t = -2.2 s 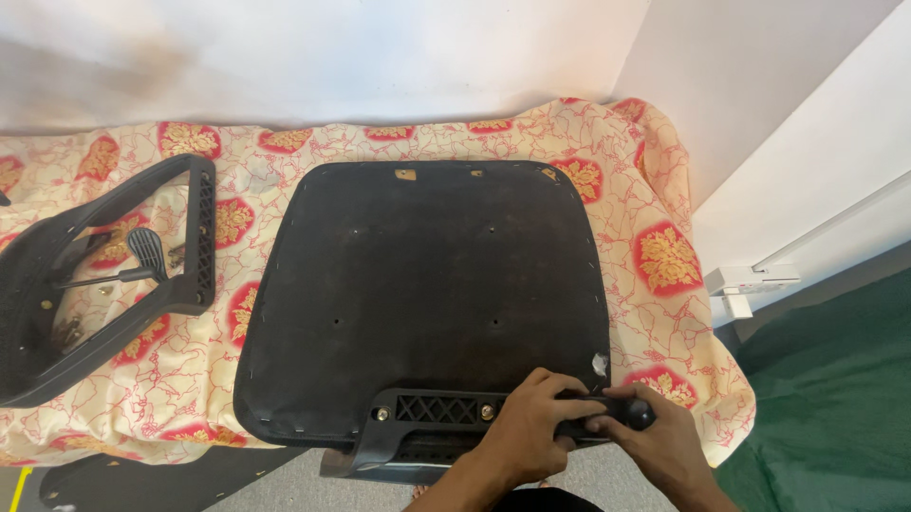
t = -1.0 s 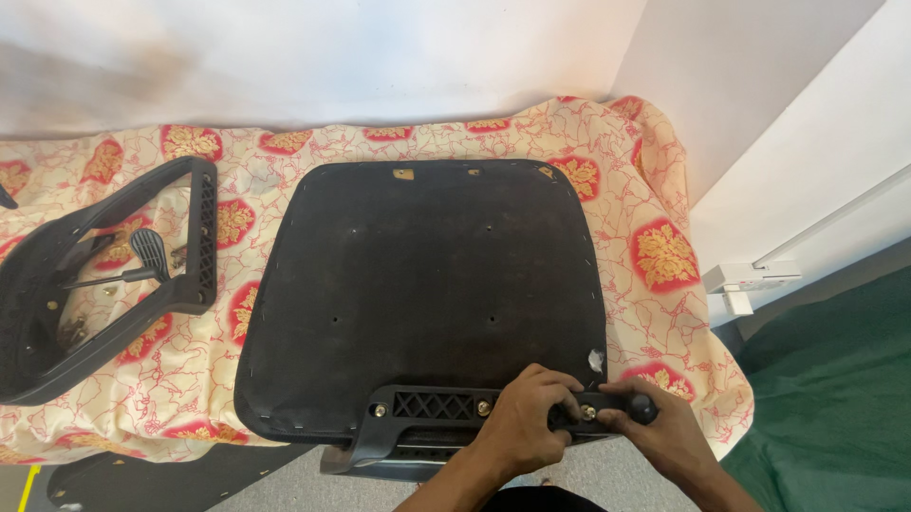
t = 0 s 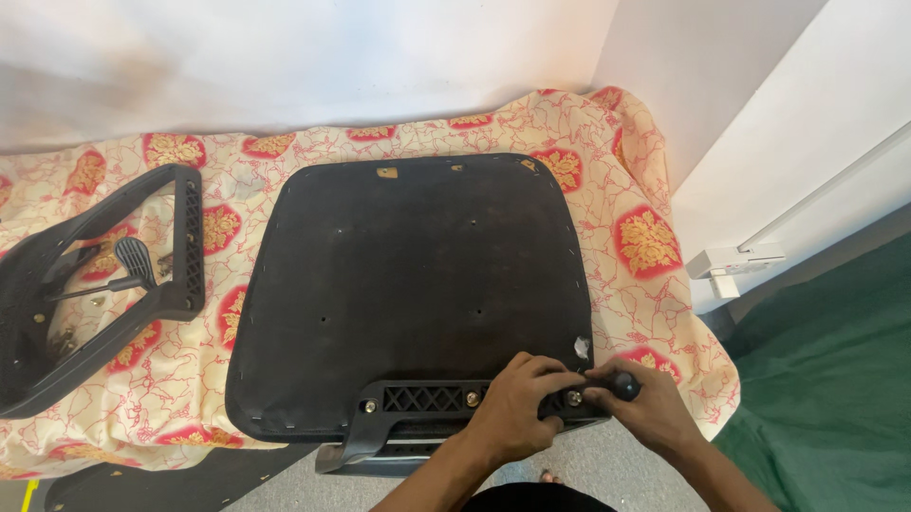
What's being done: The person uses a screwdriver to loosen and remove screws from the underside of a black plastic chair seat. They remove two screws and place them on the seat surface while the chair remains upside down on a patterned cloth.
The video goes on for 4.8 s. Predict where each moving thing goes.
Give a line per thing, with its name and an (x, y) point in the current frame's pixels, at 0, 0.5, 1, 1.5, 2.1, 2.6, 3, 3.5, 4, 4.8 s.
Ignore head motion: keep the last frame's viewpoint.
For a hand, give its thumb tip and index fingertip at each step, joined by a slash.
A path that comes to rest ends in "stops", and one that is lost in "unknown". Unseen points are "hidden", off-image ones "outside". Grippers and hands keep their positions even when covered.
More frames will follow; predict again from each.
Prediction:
black-handled screwdriver: (625, 387) (619, 390) (620, 392) (638, 389) (629, 407) (562, 415) (561, 417) (562, 424) (570, 427) (539, 376)
black plastic armrest: (434, 401) (436, 401) (437, 403) (438, 401) (437, 402) (437, 399) (440, 401) (446, 411) (455, 412) (398, 399)
metal screw: (574, 398) (574, 398) (574, 398) (545, 363) (512, 322) hidden hidden hidden hidden (397, 304)
left hand: (550, 423)/(580, 384) (551, 424)/(580, 374) (560, 426)/(582, 375) (595, 411)/(582, 388) (512, 307)/(499, 324) (307, 302)/(312, 291) (251, 320)/(246, 312) (232, 328)/(232, 317) (318, 271)/(313, 252) (472, 361)/(489, 328)
right hand: (586, 396)/(590, 380) (583, 404)/(592, 378) (581, 415)/(594, 377) (606, 399)/(596, 383) (578, 375)/(584, 353) (511, 363)/(515, 359) (509, 366)/(516, 366) (513, 368)/(517, 372) (520, 368)/(524, 374) (552, 322)/(546, 325)

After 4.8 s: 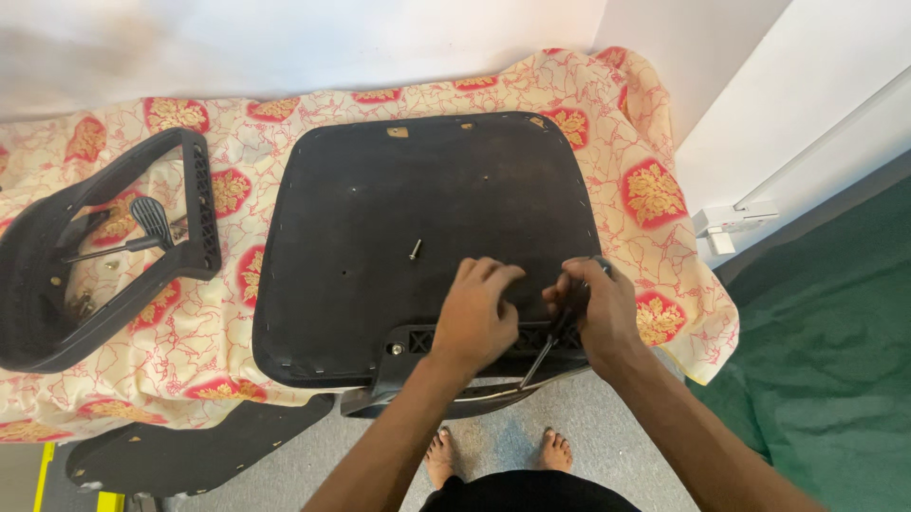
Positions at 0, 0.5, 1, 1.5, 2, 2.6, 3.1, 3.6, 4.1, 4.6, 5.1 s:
black-handled screwdriver: (564, 316) (589, 295) (595, 292) (600, 302) (621, 305) (565, 315) (544, 319) (531, 323) (527, 327) (527, 325) (519, 313)
black plastic armrest: (431, 343) (453, 347) (448, 348) (441, 347) (464, 347) (454, 349) (452, 350) (448, 355) stops
left hand: (500, 304)/(515, 273) (538, 347)/(536, 342) (525, 353)/(527, 320) (524, 360)/(520, 332) (500, 375)/(490, 333) (496, 350)/(497, 341) stops
right hand: (575, 264)/(569, 268) (603, 248)/(596, 250) (574, 290)/(594, 243) (580, 304)/(598, 263) (597, 302)/(621, 267) (542, 322)/(559, 283) (520, 329)/(531, 294) (506, 335)/(516, 299) (516, 339)/(510, 312) (510, 334)/(513, 305) (504, 285)/(508, 315)

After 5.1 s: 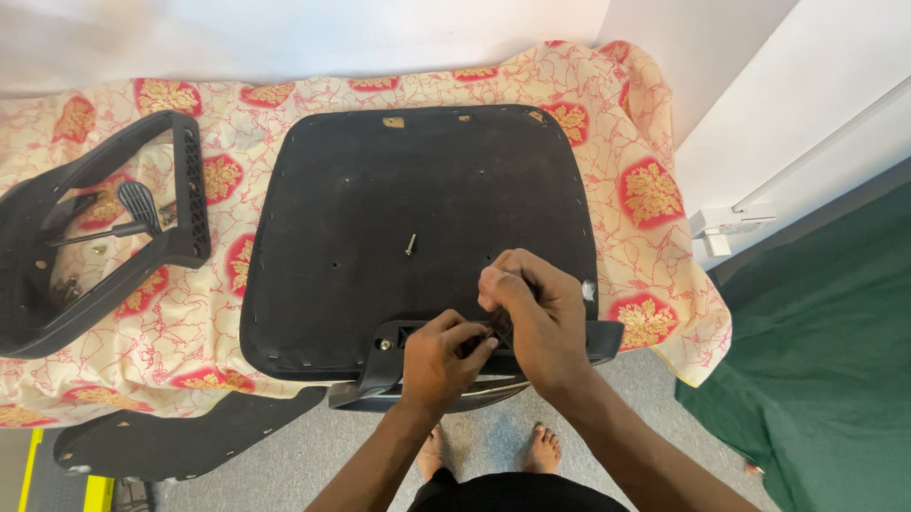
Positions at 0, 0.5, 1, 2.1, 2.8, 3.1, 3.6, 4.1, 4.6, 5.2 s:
black-handled screwdriver: (510, 302) (494, 291) (503, 295) (494, 296) (494, 306) (501, 304) (497, 284) (494, 263) (487, 293) (477, 288)
left hand: (493, 340)/(486, 331) (495, 363)/(487, 334) (498, 367)/(486, 332) (493, 339)/(484, 336) (486, 339)/(484, 336) (493, 342)/(480, 336) (478, 340)/(481, 336) (495, 339)/(482, 330) (487, 390)/(488, 330) (457, 351)/(469, 312)
right hand: (496, 272)/(499, 303) (472, 289)/(499, 285) (507, 311)/(474, 274) (484, 314)/(469, 276) (497, 321)/(473, 290) (496, 309)/(479, 276) (450, 279)/(451, 245) (471, 276)/(480, 237) (480, 308)/(466, 276) (475, 307)/(465, 261)

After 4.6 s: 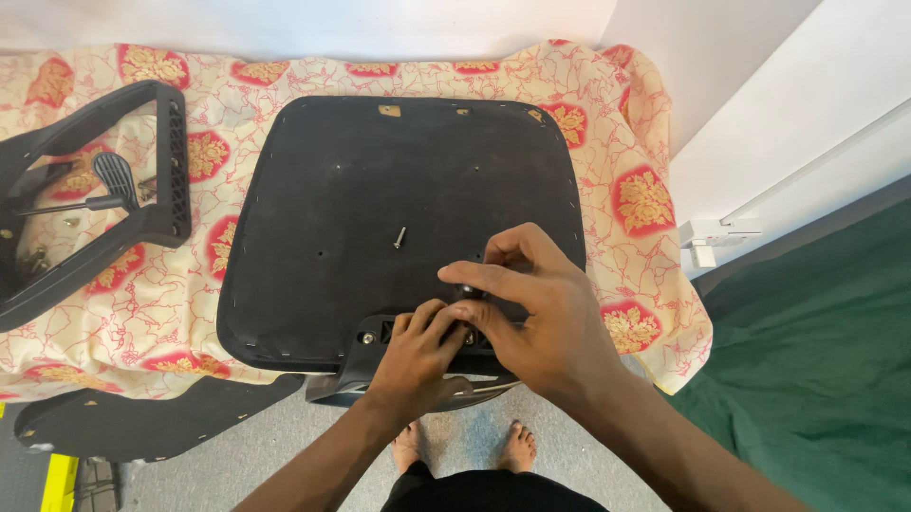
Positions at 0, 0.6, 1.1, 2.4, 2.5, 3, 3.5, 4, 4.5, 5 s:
black-handled screwdriver: (470, 292) (459, 286) (455, 291) (473, 292) (469, 303) (474, 290) (486, 277) (483, 290) (484, 293) (479, 297)
left hand: (465, 387)/(469, 327) (436, 346)/(450, 308) (430, 350)/(453, 311) (430, 355)/(453, 312) (430, 356)/(449, 321) (426, 355)/(451, 310) stops
right hand: (461, 307)/(449, 272) (456, 305)/(448, 257) (454, 305)/(446, 260) (474, 306)/(461, 266) (451, 323)/(463, 281) (459, 305)/(463, 263) (487, 294)/(490, 249) (474, 301)/(476, 273) (459, 308)/(474, 271) (456, 315)/(465, 280)

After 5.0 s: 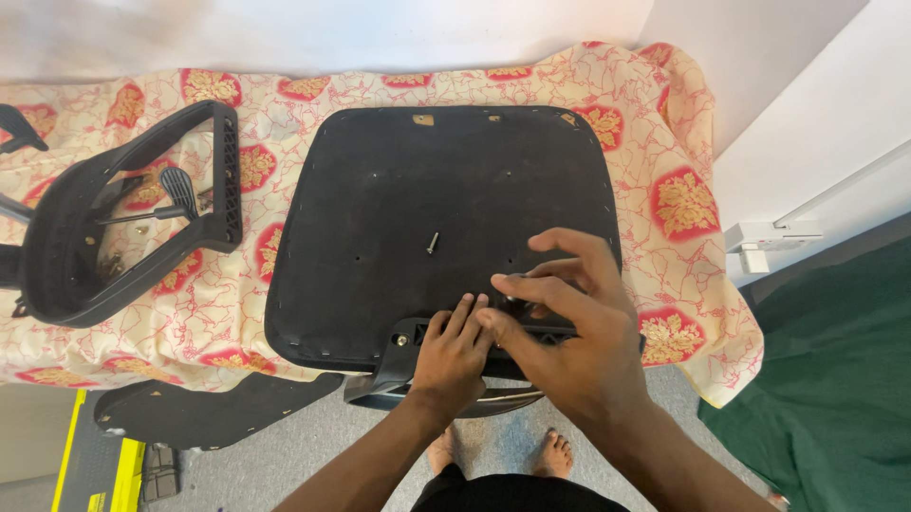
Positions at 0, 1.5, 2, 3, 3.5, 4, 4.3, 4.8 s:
black-handled screwdriver: (512, 300) (495, 314) (515, 298) (514, 275) (504, 295) (564, 268) (496, 260) (508, 279)
right hand: (490, 317)/(499, 283) (487, 329)/(475, 283) (491, 309)/(497, 264) (537, 300)/(497, 267) (504, 312)/(486, 281) (568, 204)/(571, 178) (476, 267)/(479, 246) (494, 297)/(493, 277)

